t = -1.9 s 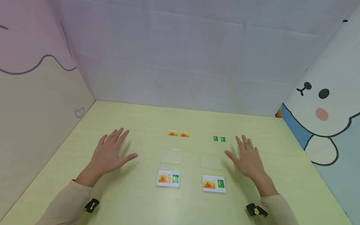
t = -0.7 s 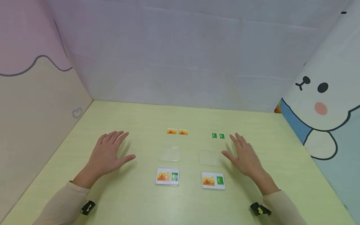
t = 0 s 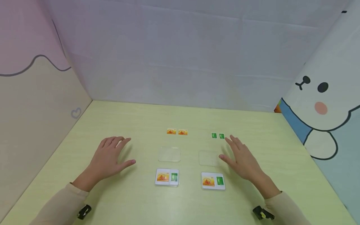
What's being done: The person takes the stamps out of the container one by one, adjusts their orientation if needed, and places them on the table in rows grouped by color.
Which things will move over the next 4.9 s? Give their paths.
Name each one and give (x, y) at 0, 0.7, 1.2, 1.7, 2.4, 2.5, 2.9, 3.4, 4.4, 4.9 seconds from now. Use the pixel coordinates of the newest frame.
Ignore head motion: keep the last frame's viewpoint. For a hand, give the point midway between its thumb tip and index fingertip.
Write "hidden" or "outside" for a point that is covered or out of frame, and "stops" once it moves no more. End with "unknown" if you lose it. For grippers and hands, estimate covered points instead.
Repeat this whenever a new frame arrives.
left hand: (131, 150) (134, 152) (135, 156) (139, 157) (144, 162) (146, 163) (148, 165) (150, 166) (155, 170) (157, 173)
right hand: (222, 147) (218, 149) (215, 151) (213, 153) (209, 157) unknown

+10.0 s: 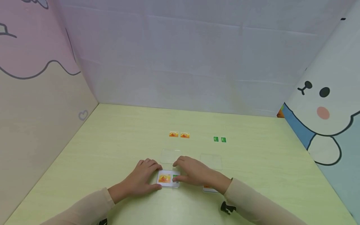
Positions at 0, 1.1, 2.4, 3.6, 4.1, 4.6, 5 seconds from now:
right hand: (172, 174) (166, 176) (165, 177) (166, 176) stops

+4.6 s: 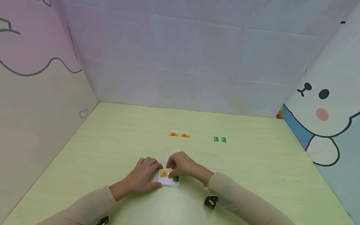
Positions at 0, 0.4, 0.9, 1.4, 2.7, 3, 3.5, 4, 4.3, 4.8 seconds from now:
right hand: (168, 174) (167, 173) (167, 172) (167, 171) (170, 169) (171, 168) (171, 168) (171, 167) (171, 166) (171, 163)

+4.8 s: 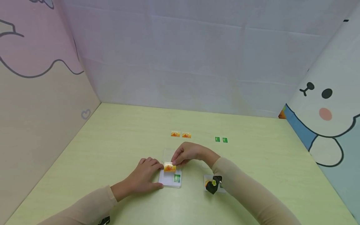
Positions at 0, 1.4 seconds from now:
orange and yellow postage stamp: (170, 167) (172, 160)
right hand: (172, 164) (174, 156)

